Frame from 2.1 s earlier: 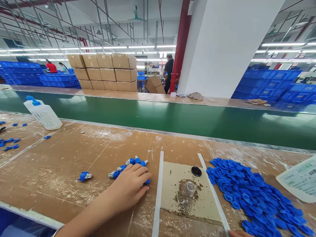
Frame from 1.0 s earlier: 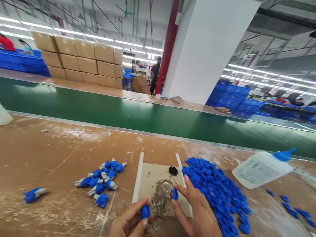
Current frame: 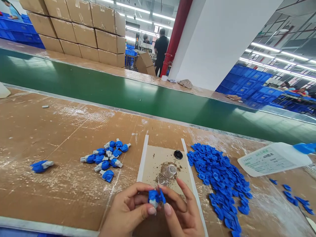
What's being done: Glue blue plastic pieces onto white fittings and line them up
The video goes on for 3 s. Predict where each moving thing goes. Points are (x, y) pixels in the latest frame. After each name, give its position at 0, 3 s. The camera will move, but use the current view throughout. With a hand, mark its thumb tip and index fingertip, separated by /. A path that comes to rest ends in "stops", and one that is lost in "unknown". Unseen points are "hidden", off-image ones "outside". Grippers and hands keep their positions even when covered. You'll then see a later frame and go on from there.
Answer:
white fitting with blue body: (154, 198) (62, 156)
left hand: (157, 208)/(154, 192) (148, 201)/(147, 185)
right hand: (170, 203)/(178, 182) (148, 213)/(148, 197)

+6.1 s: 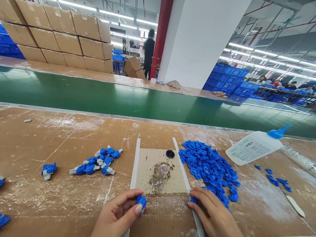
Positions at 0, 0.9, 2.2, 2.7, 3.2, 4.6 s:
white fitting with blue body: (141, 202) (140, 206) hidden (7, 187) stops
white fitting with blue body: (78, 170) (78, 170) (78, 170) (78, 170) (74, 181) (149, 206)
flat blue plastic piece: (194, 200) (157, 201) hidden hidden hidden hidden
flat blue plastic piece: hidden hidden hidden hidden (190, 190) (155, 206)
left hand: (143, 202)/(142, 194) (140, 203)/(141, 195) (69, 211)/(79, 194) (60, 181)/(64, 172) (82, 182)/(81, 180) (153, 211)/(151, 201)
right hand: (193, 201)/(189, 194) (161, 210)/(161, 187) (208, 192)/(203, 186) unknown

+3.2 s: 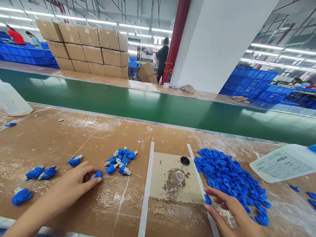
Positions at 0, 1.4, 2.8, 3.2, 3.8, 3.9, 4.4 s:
white fitting with blue body: (97, 174) (167, 208) (62, 165) stops
white fitting with blue body: (124, 170) (124, 170) (124, 170) (126, 170) (147, 184) (153, 193) (157, 205)
flat blue plastic piece: (208, 199) (171, 210) hidden hidden hidden hidden hidden
flat blue plastic piece: hidden hidden hidden hidden (176, 185) (167, 194) (162, 203)
left hand: (103, 177)/(101, 175) (170, 214)/(167, 204) (121, 176)/(118, 167) (127, 174)/(125, 168) (140, 188)/(148, 180) (146, 199)/(155, 188) (155, 213)/(160, 199)
right hand: (206, 201)/(205, 186) (169, 219)/(175, 199) unknown

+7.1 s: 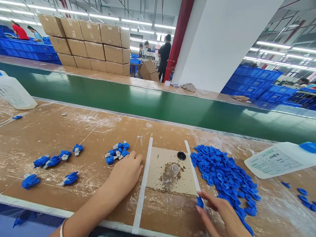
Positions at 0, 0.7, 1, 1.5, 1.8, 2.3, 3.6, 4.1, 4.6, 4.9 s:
white fitting with blue body: hidden (143, 192) (143, 191) (140, 189) (123, 185) (84, 164) (80, 164) stops
white fitting with blue body: hidden hidden hidden hidden hidden hidden (118, 167) (153, 190) (153, 190) (144, 190)
flat blue plastic piece: (200, 202) (172, 184) (160, 194) hidden hidden hidden hidden hidden hidden hidden
flat blue plastic piece: hidden hidden hidden hidden hidden (204, 184) (178, 170) (168, 188) (155, 193) hidden
left hand: (140, 164)/(141, 166) (147, 194)/(146, 176) (148, 197)/(147, 177) (151, 197)/(150, 179) (130, 189)/(132, 178) (90, 169)/(96, 164) (123, 170)/(124, 165) (155, 193)/(152, 177) (154, 196)/(153, 182) (148, 194)/(146, 182)
right hand: (199, 204)/(198, 188) (176, 186)/(180, 169) (165, 196)/(168, 179) (149, 204)/(151, 187) (199, 185)/(199, 177) (205, 183)/(202, 180) (180, 176)/(177, 161) (175, 192)/(175, 176) (156, 199)/(160, 185) (172, 202)/(173, 187)

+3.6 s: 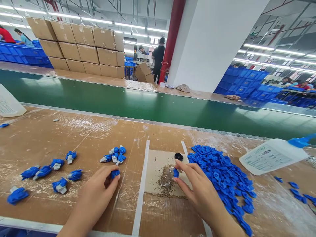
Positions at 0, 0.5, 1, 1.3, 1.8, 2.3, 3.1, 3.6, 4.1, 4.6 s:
white fitting with blue body: (115, 174) (152, 197) (151, 196) (142, 197) (87, 168) (86, 168) stops
white fitting with blue body: (106, 159) (106, 159) (106, 159) (106, 159) (106, 159) (109, 160) (142, 191) (141, 193) (142, 193) (144, 200)
flat blue plastic piece: (176, 173) (167, 192) (154, 198) hidden hidden hidden hidden hidden hidden hidden
flat blue plastic piece: hidden hidden hidden hidden hidden hidden hidden (212, 210) (174, 171) (158, 198)
left hand: (120, 176)/(121, 171) (153, 199)/(150, 182) (152, 202)/(151, 187) (146, 200)/(144, 187) (92, 172)/(96, 165) (108, 162)/(110, 161) (146, 193)/(146, 186) (142, 195)/(145, 185) (144, 196)/(145, 186) (148, 208)/(146, 182)
right hand: (178, 179)/(175, 164) (174, 197)/(173, 179) (155, 205)/(158, 190) (171, 207)/(172, 191) (206, 192)/(203, 185) unknown

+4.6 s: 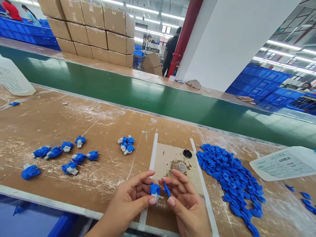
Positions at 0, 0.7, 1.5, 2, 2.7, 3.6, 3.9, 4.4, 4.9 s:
white fitting with blue body: (155, 191) (125, 174) (111, 163) (103, 155) stops
white fitting with blue body: hidden (129, 148) (130, 148) (136, 160) (145, 177) (146, 179) (146, 180) (159, 190) (157, 193)
flat blue plastic piece: hidden hidden hidden (209, 196) (213, 204) (197, 176) (183, 167) (173, 189) (161, 194)
left hand: (157, 198)/(155, 173) (129, 179)/(131, 167) (128, 152)/(130, 149) (135, 162)/(138, 161) (147, 180)/(146, 167) (146, 184)/(145, 171) (146, 183)/(146, 170) (160, 197)/(159, 181) (161, 202)/(160, 182)
right hand: (170, 197)/(173, 173) (207, 172)/(202, 167) (213, 188)/(205, 188) (210, 188)/(207, 190) (212, 209)/(205, 195) (199, 180)/(198, 177) (185, 170)/(185, 169) (181, 194)/(183, 190) (162, 202)/(165, 202)

